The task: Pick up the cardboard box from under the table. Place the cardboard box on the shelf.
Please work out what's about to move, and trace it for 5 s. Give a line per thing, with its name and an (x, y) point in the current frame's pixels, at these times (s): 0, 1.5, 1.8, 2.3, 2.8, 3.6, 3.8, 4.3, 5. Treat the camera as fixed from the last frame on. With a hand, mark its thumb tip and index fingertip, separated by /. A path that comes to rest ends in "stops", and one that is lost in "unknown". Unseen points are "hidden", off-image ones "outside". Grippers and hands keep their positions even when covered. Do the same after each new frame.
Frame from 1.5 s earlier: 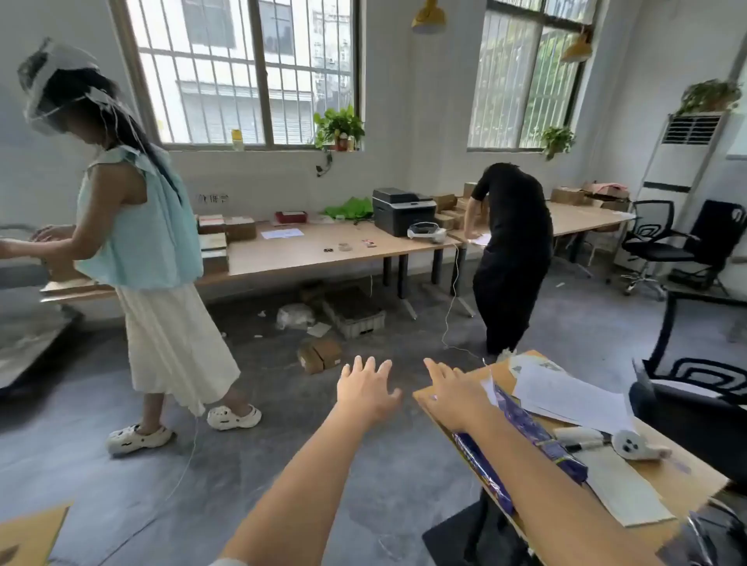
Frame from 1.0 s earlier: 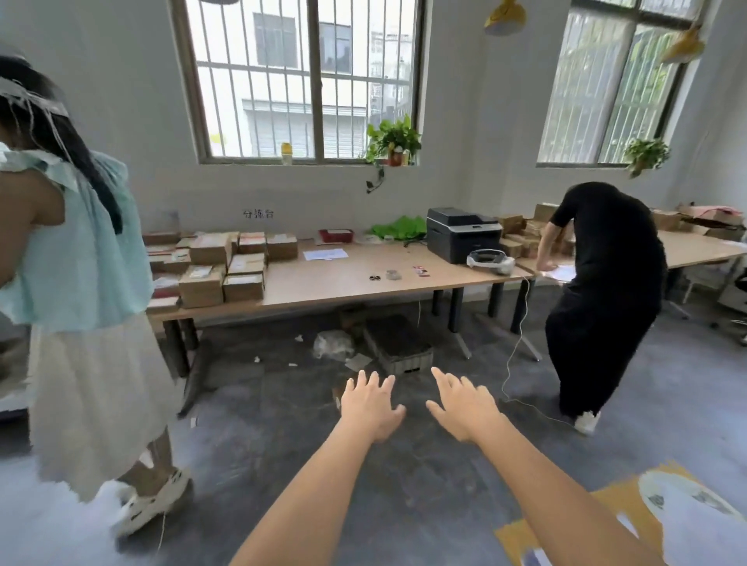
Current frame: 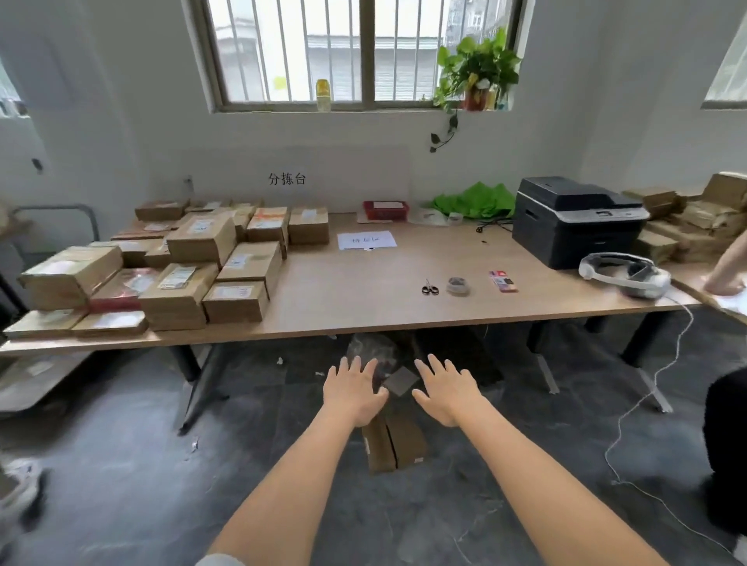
narrow taped cardboard box with pink note: (378, 446) (377, 442) (377, 445) (382, 405) (417, 354) outside outside hidden hidden
left hand: (385, 383)/(373, 354) (372, 439)/(362, 437) (373, 442)/(363, 443) (381, 396)/(373, 399) (413, 342)/(400, 344) outside outside unknown
right hand: (414, 386)/(418, 354) (380, 438)/(385, 436) (380, 441)/(386, 441) (393, 394)/(396, 395) (434, 353)/(445, 352) outside outside unknown

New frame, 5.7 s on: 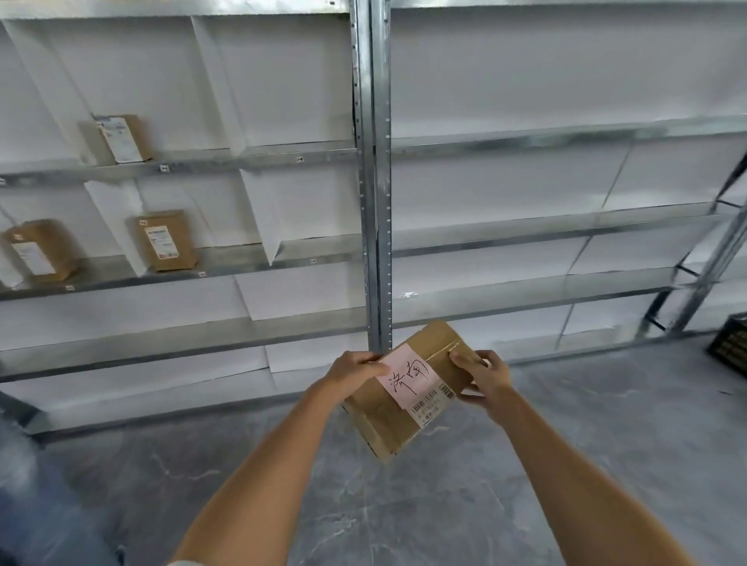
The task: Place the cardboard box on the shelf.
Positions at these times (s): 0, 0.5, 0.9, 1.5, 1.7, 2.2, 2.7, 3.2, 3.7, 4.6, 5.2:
narrow taped cardboard box with pink note: (410, 389) (498, 320) (570, 303) (664, 268) (694, 267) outside outside outside outside (721, 124) (717, 119)
left hand: (389, 369)/(389, 360) (477, 295)/(469, 289) (555, 270)/(543, 261) (640, 230)/(640, 226) (674, 227)/(669, 225) outside outside outside outside outside outside
right hand: (448, 355)/(462, 359) (548, 300)/(561, 312) (621, 284)/(633, 291) (705, 248)/(720, 257) (738, 249)/outside outside outside outside outside outside outside

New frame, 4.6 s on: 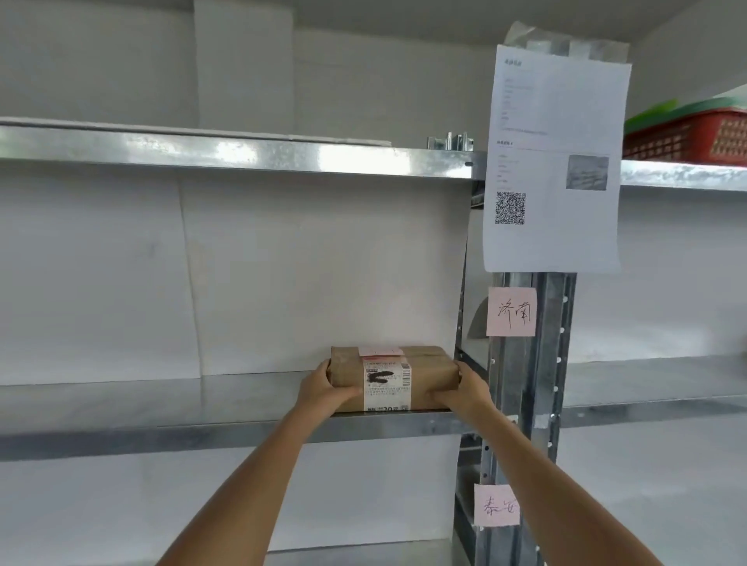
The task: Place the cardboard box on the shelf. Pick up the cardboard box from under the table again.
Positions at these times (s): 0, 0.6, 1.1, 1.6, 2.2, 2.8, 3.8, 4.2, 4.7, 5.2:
left hand: (361, 390)/(347, 365) (350, 435)/(323, 394) outside/(237, 506) outside unknown
right hand: (429, 396)/(447, 364) (440, 440)/(460, 397) (353, 565)/(365, 492) outside unknown

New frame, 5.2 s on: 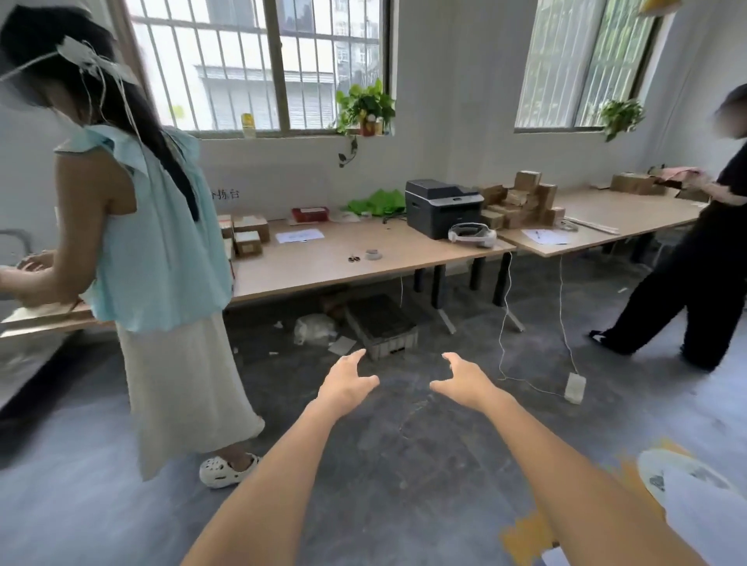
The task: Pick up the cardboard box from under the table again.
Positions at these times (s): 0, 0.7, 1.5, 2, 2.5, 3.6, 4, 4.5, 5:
wide cardboard box with pink note: (353, 376) (353, 376) (353, 376) (353, 376) (354, 376) (372, 335) (398, 305) (416, 285) (469, 299)
left hand: (375, 377)/(364, 347) (343, 280)/(337, 269) (341, 283)/(335, 280) (339, 310)/(333, 310) (343, 361)/(334, 360) (363, 315)/(357, 311) (389, 282)/(384, 277) (406, 255)/(401, 255) (457, 256)/(463, 261)
right hand: (431, 383)/(444, 353) (371, 283)/(377, 271) (357, 280)/(361, 277) (349, 309)/(354, 309) (353, 357)/(359, 354) (380, 317)/(383, 319) (410, 287)/(408, 286) (414, 262)/(428, 274) (464, 275)/(476, 285)

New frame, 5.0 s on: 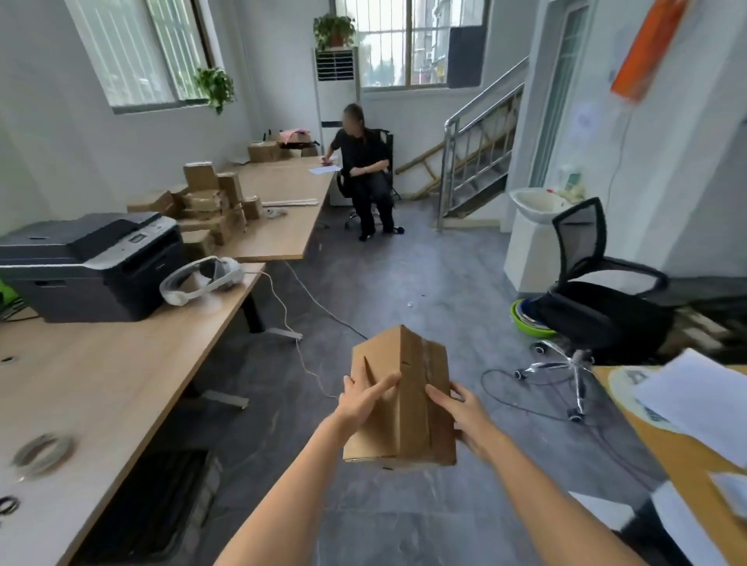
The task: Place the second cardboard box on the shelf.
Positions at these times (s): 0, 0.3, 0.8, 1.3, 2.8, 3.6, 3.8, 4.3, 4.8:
wide cardboard box with pink note: (400, 399) (592, 425) outside hidden hidden hidden hidden hidden hidden
left hand: (400, 368)/(362, 355) (613, 387)/(567, 374) outside unknown
right hand: (423, 386)/(431, 381) (660, 420)/(642, 425) outside unknown

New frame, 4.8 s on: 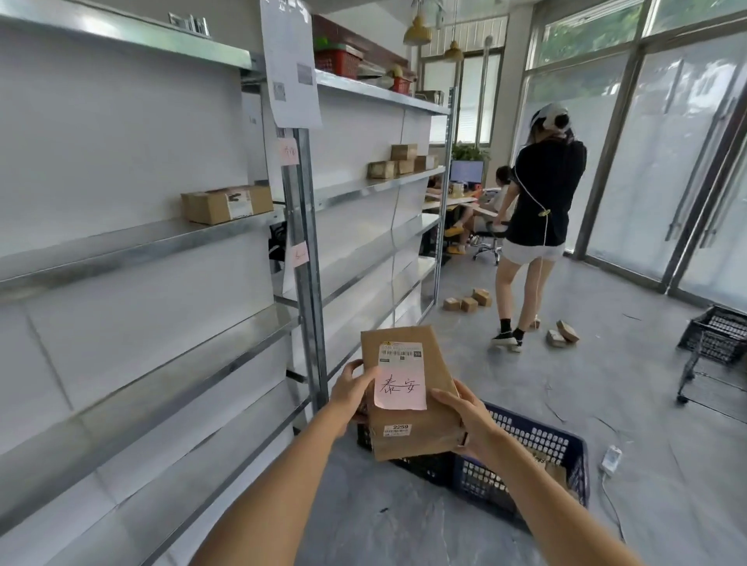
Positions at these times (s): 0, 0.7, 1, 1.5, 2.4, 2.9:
wide cardboard box with pink note: (410, 391) (365, 316) (319, 308) (264, 311) (257, 300) (255, 308)
left hand: (379, 364)/(369, 362) (338, 294)/(316, 306) (282, 290)/(276, 306) (232, 301)/(232, 311) (264, 310)/(233, 307) (255, 323)/(228, 318)
right hand: (428, 394)/(434, 379) (381, 300)/(379, 299) (332, 283)/(329, 289) (275, 286)/(277, 296) (277, 302)/(269, 285) (277, 311)/(273, 294)

